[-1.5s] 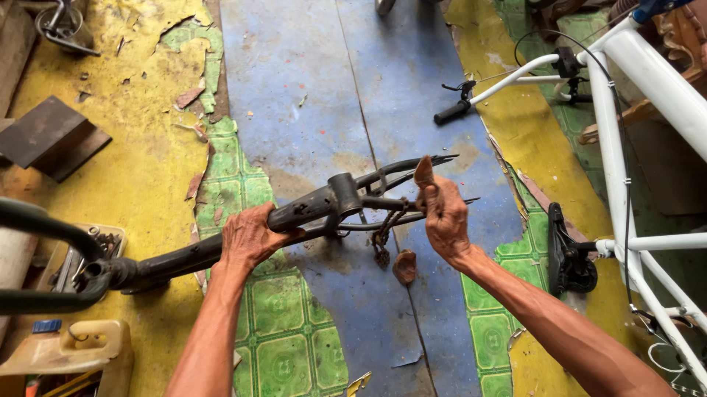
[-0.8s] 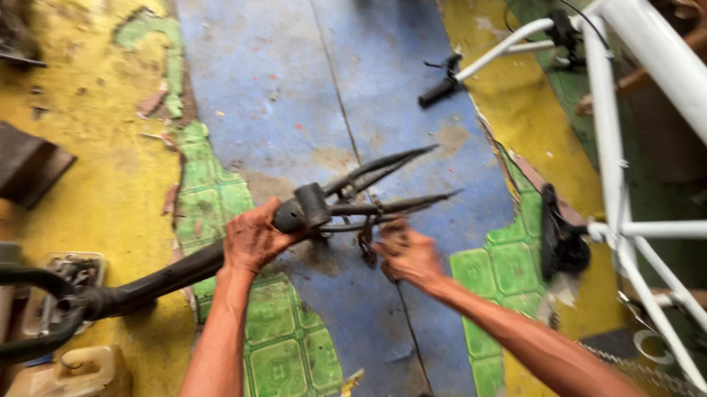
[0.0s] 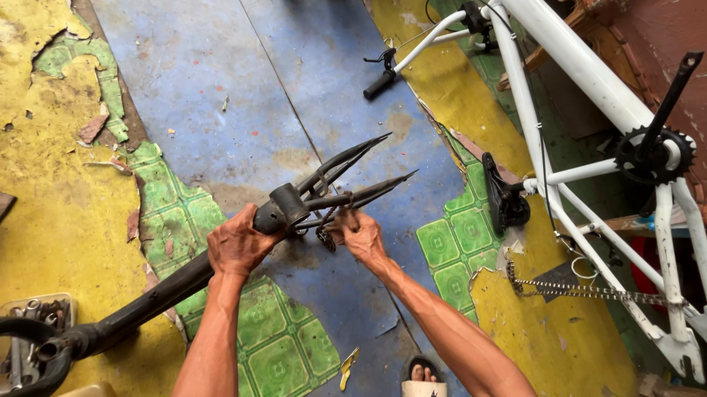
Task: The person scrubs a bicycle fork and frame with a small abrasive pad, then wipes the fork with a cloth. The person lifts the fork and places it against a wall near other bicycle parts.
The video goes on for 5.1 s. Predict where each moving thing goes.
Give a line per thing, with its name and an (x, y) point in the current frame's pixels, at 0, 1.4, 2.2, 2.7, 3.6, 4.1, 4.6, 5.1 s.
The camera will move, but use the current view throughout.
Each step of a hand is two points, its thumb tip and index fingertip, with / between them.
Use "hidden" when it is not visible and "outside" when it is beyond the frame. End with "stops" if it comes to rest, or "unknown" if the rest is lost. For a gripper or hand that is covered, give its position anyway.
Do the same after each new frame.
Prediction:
reddish-brown cloth: (342, 222) (316, 202) (325, 289) stops
small abrasive pad: (381, 245) (381, 245) (399, 254) (337, 199) (334, 201) (388, 177) (340, 204) (323, 204)
left hand: (285, 225)/(257, 223) (274, 227)/(252, 222) (281, 227)/(257, 225) (283, 227)/(255, 224) (296, 251)/(262, 209) (276, 181)/(262, 199) (276, 178)/(270, 197) (267, 191)/(270, 203)
right hand: (338, 212)/(338, 219) (316, 209)/(319, 189) (396, 248)/(390, 224) (344, 212)/(330, 198) (344, 228)/(327, 202) (387, 200)/(378, 174) (347, 214)/(328, 212) (340, 213)/(321, 206)

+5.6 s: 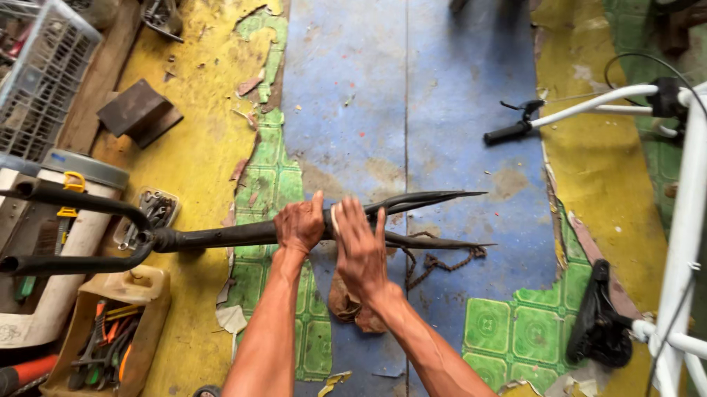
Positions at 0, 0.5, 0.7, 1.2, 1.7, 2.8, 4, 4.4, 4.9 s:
small abrasive pad: (337, 218) (339, 217) (340, 220) (342, 225) (341, 226) (346, 191) (346, 224) (348, 230) (343, 203)
right hand: (343, 232)/(338, 206) (342, 237)/(341, 211) (341, 240)/(340, 213) (346, 246)/(343, 217) (344, 242)/(342, 215) (344, 225)/(344, 199) (345, 237)/(341, 210) (356, 258)/(348, 232) (342, 226)/(340, 203)

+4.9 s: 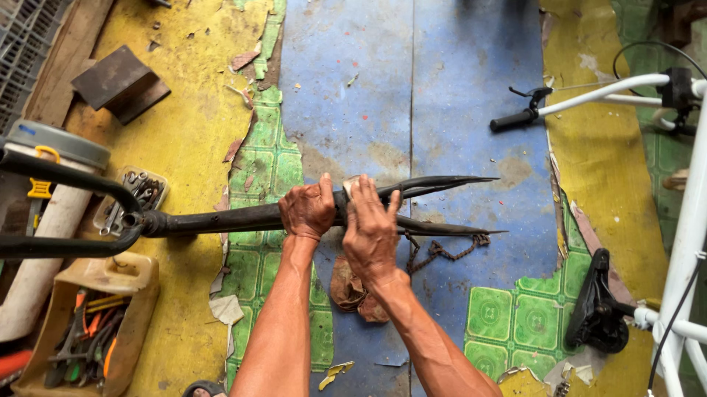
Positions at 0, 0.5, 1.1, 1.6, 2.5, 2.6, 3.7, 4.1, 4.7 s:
black bicycle frame with fork: (272, 217) (271, 216) (271, 220) (271, 223) (271, 223) (271, 222) (292, 214) (294, 215) (292, 222)
reddish-brown cloth: (352, 290) (352, 290) (389, 221) (389, 218) (422, 171) (416, 166) (330, 187) (327, 188) (323, 194)
small abrasive pad: (351, 186) (413, 286) (428, 306) stops
left hand: (325, 174)/(328, 198) (324, 174)/(325, 199) (326, 181)/(328, 207) (331, 192)/(335, 201) (322, 185)/(325, 201) (321, 184)/(325, 201) outside/(7, 216) outside/(17, 226) outside/(10, 242)
right hand: (352, 211)/(350, 186) (408, 296)/(414, 269) (397, 230)/(392, 204) (347, 219)/(339, 193) (420, 165)/(409, 159) (413, 163)/(394, 165) (345, 184)/(349, 180) (348, 183)/(350, 177) (350, 191)/(349, 186)

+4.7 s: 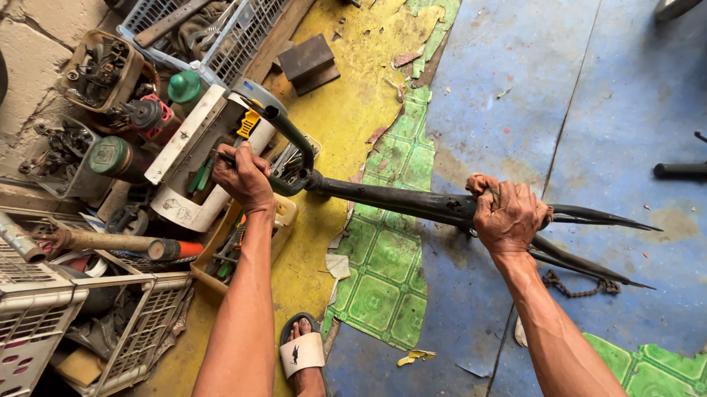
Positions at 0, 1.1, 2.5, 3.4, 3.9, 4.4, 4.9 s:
black bicycle frame with fork: (433, 205) (429, 212) (431, 215) (428, 212) (424, 225) (434, 210) (490, 140)
reddish-brown cloth: (482, 186) (481, 199) (482, 202) (490, 198) (482, 223) (491, 196) (550, 117)
left hand: (243, 143)/(243, 161) (238, 164)/(240, 183) (235, 167)/(234, 184) (243, 156)/(242, 174) (230, 204)/(236, 216) (236, 240)/(237, 242) (332, 234)/(335, 231)
right hand: (488, 194)/(487, 189) (489, 207)/(487, 202) (485, 209)/(486, 204) (495, 202)/(497, 201) (470, 224)/(474, 219) (471, 196)/(496, 209) (529, 117)/(547, 117)

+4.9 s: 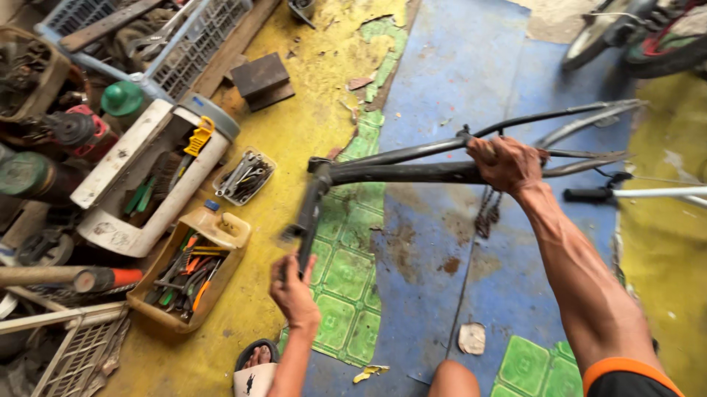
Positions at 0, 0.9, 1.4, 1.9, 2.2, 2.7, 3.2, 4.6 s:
black bicycle frame with fork: (436, 168) (425, 209) (425, 213) (421, 210) (416, 209) (412, 209) (409, 209) (415, 205)
reddish-brown cloth: (486, 152) (475, 245) (478, 276) (378, 281) stops
small abrasive pad: (472, 337) (472, 337) (472, 337) (472, 337) (471, 337) (446, 349) (442, 343) (327, 288)
left hand: (289, 258)/(293, 254) (327, 309)/(328, 303) (303, 300)/(311, 304) (318, 288)/(329, 302) (307, 279)/(320, 292) (305, 278)/(315, 294) (298, 280)/(310, 296) (314, 286)/(332, 302)
right hand: (469, 150)/(484, 151) (475, 227)/(482, 223) (484, 245)/(487, 245) (452, 302)/(463, 287) (471, 340)/(483, 316) (453, 328)/(468, 310) (448, 333)/(456, 331) (322, 302)/(331, 278)

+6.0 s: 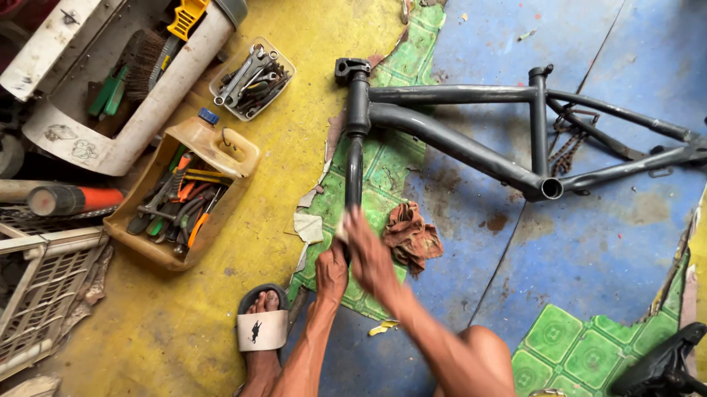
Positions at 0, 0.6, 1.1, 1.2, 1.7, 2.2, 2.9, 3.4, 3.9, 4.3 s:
small abrasive pad: (346, 226) (346, 256) (342, 238) (341, 203) (365, 201) (369, 206) (372, 232) (372, 203) (371, 223) (364, 220)
left hand: (343, 232)/(347, 237) (340, 233)/(352, 244) (342, 227)/(345, 238) (341, 228)/(346, 245) (364, 241)/(366, 247) (341, 216)/(326, 211) (341, 190)/(324, 189) (344, 180)/(327, 159) (346, 180)/(328, 159) (339, 178)/(321, 162)
right hand: (348, 238)/(344, 213) (349, 267)/(344, 242) (345, 247)/(340, 224) (344, 216)/(339, 192) (369, 217)/(356, 197) (380, 226)/(364, 199) (383, 252)/(370, 234) (383, 220)/(372, 201) (382, 243)/(370, 222) (374, 240)/(365, 220)

